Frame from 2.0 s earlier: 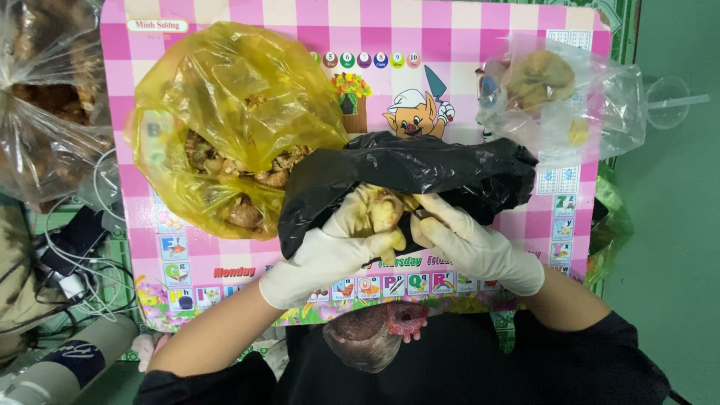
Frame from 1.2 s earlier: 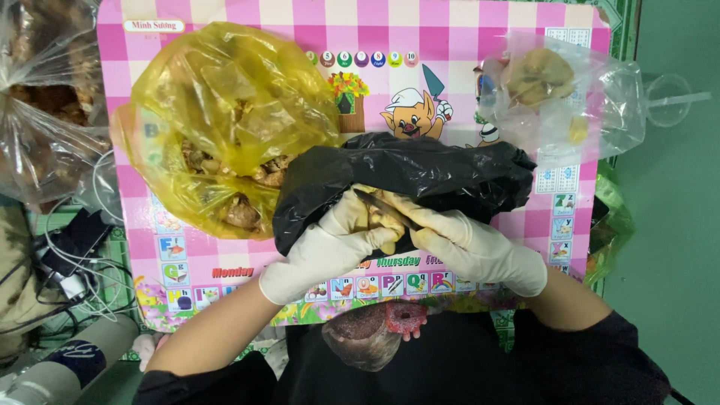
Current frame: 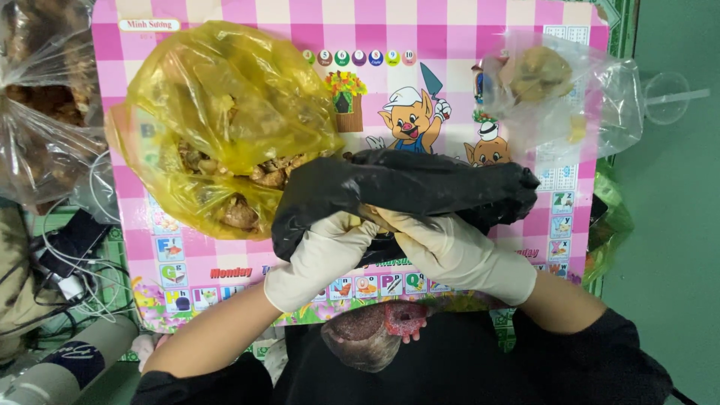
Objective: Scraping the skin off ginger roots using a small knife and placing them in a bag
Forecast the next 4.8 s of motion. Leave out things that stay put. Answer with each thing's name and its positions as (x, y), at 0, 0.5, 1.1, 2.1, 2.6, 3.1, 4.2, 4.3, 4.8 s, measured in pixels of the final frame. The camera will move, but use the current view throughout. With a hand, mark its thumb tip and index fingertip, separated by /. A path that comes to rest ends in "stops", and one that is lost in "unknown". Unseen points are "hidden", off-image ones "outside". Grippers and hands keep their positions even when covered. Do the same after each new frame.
partly peeled ginger root: (367, 218) (363, 211) (367, 213) (376, 218) (379, 186) (377, 195) (371, 196) (373, 195) (374, 202)
small knife: (385, 223) (381, 218) (385, 217) (398, 198) (406, 188) (406, 199) (383, 210) (377, 220) (376, 230)
left hand: (369, 227)/(370, 232) (371, 218)/(375, 220) (376, 221)/(382, 225) (365, 239)/(379, 247) (400, 201)/(390, 181) (390, 203)/(387, 193) (370, 185)/(376, 174) (355, 165)/(368, 156) (348, 167)/(364, 158)
right hand: (397, 244)/(379, 216) (401, 244)/(386, 224) (401, 235)/(386, 221) (405, 231)/(386, 208) (427, 184)/(409, 207) (422, 192)/(427, 229) (413, 228)/(393, 200) (411, 236)/(384, 192) (411, 245)/(385, 209)

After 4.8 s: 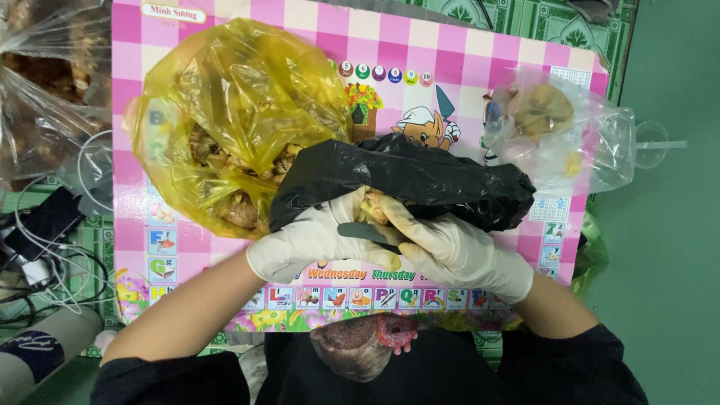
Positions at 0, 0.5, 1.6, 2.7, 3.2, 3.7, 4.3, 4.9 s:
small knife: (377, 234) (378, 235) (372, 231) (377, 226) (373, 235) (370, 229) (371, 227) (402, 195)
left hand: (351, 173)/(368, 165) (308, 167)/(319, 160) (377, 243)/(391, 210) (394, 264)/(403, 231) (393, 262)/(403, 223) (392, 254)/(400, 222) (396, 248)/(394, 219) (401, 254)/(389, 191)
right hand: (409, 251)/(387, 214) (412, 250)/(391, 213) (405, 249)/(386, 210) (412, 248)/(390, 205) (402, 254)/(387, 216) (407, 248)/(387, 216) (404, 243)/(391, 211) (417, 218)/(404, 192)

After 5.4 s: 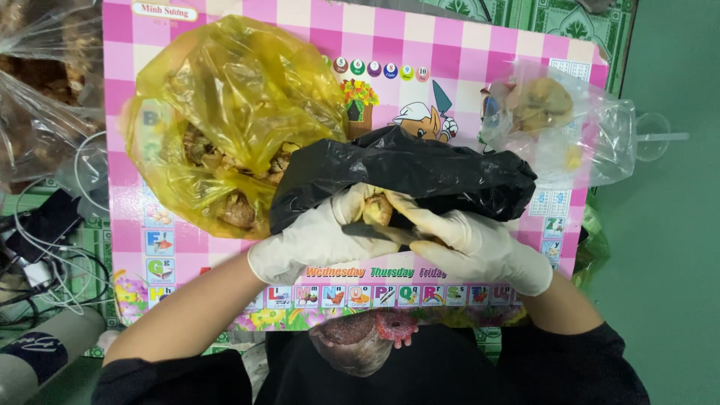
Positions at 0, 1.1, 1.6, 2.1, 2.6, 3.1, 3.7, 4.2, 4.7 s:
small knife: (386, 234) (380, 232) (377, 221) (389, 210) (388, 206) (387, 234) (378, 222) (392, 204) (381, 229)
left hand: (384, 244)/(389, 206) (381, 251)/(395, 207) (371, 221)/(396, 215) (388, 238)/(397, 215) (388, 237)/(395, 225) (385, 252)/(395, 217) (374, 193)/(373, 201) (384, 230)/(385, 215) (377, 232)/(390, 215)
right hand: (422, 250)/(397, 211) (417, 248)/(389, 208) (414, 240)/(390, 208) (417, 229)/(397, 212) (422, 231)/(405, 207) (421, 248)/(400, 212) (417, 240)/(401, 214) (426, 229)/(406, 206) (417, 244)/(397, 211)

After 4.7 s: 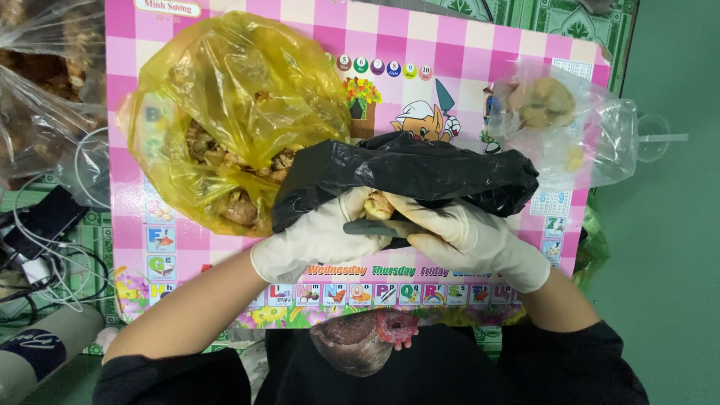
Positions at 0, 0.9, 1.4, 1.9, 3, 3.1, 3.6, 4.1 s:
small knife: (384, 228) (379, 226) (386, 202) (387, 225) (393, 214) (393, 215) (386, 214) (396, 221)
left hand: (379, 232)/(392, 215) (375, 234)/(382, 222) (390, 240)/(387, 228) (393, 232)/(392, 210) (405, 241)/(393, 230) (404, 241)/(393, 228) (389, 232)/(393, 205) (379, 235)/(399, 207)
right hand: (419, 244)/(399, 210) (408, 240)/(397, 210) (410, 223)/(400, 204) (416, 236)/(393, 203) (418, 252)/(417, 254) (425, 230)/(394, 219) (421, 242)/(395, 213) (419, 241)/(391, 207)

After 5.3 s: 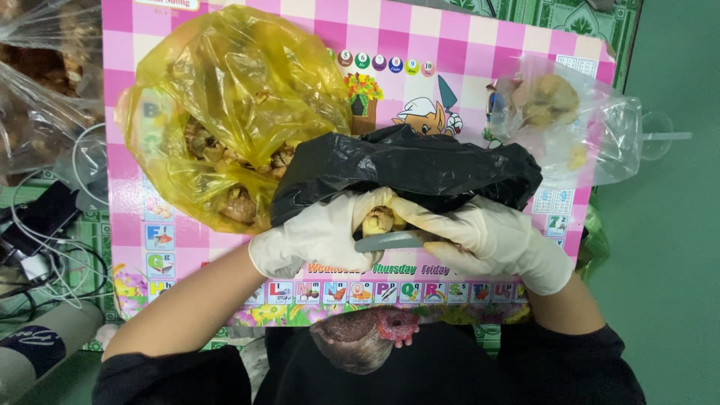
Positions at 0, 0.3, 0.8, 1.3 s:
small knife: (396, 240) (393, 240) (388, 244) (381, 241)
right hand: (436, 248)/(412, 215) (431, 252)/(407, 226) (423, 248)/(395, 218) (411, 240)/(386, 214)

